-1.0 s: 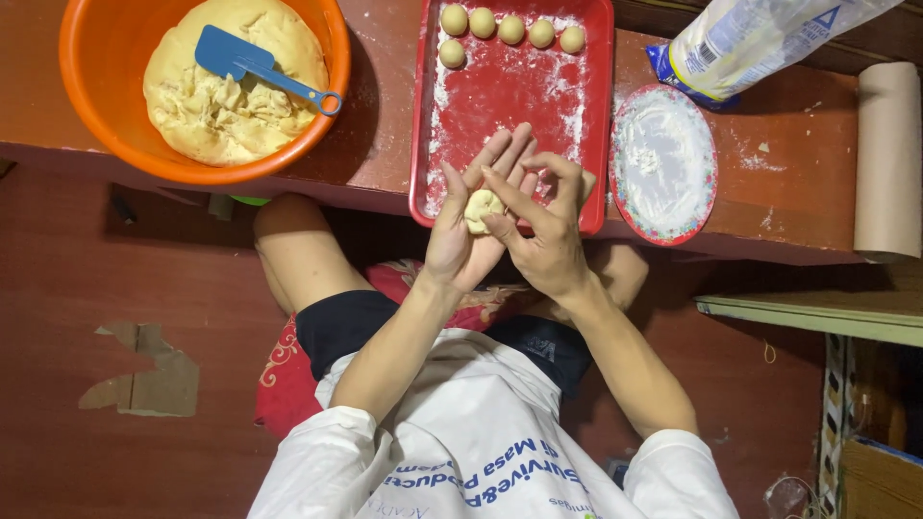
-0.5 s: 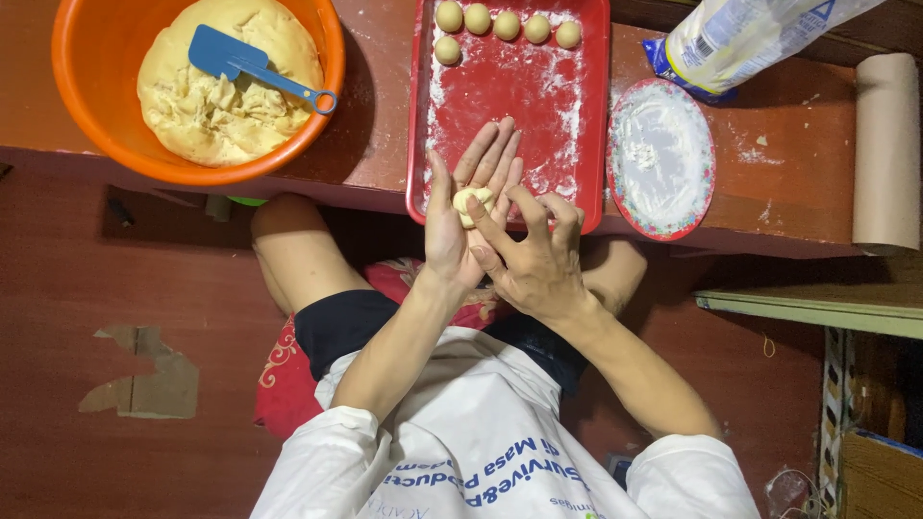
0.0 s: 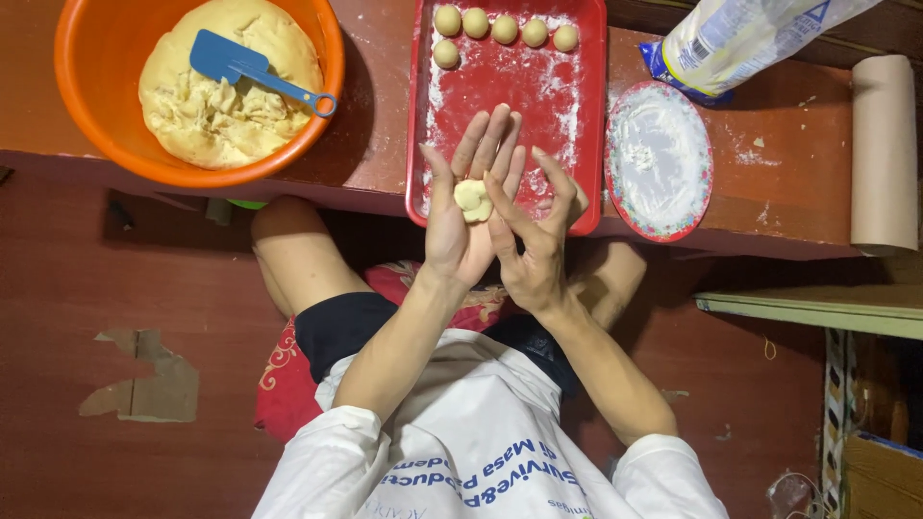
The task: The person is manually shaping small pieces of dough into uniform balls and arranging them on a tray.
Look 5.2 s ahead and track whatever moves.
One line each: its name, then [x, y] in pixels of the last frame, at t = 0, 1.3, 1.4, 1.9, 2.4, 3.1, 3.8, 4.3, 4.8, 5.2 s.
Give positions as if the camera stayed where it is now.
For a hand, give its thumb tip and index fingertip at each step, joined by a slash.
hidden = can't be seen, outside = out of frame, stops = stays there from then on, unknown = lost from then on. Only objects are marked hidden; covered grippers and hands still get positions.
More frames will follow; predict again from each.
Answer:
left hand: [422, 149]/[482, 114] [429, 154]/[523, 144] [429, 154]/[527, 147] [445, 157]/[530, 158] [441, 159]/[515, 147] [406, 180]/[488, 121] [420, 177]/[488, 127] [441, 152]/[527, 149] [422, 166]/[501, 132] [425, 153]/[512, 137]
right hand: [489, 214]/[483, 177] [480, 234]/[473, 213] [480, 245]/[474, 215] [471, 221]/[483, 175] [473, 234]/[477, 182] [469, 219]/[487, 187] [481, 211]/[486, 191] [478, 216]/[483, 197] [469, 202]/[486, 215] [462, 216]/[465, 190]

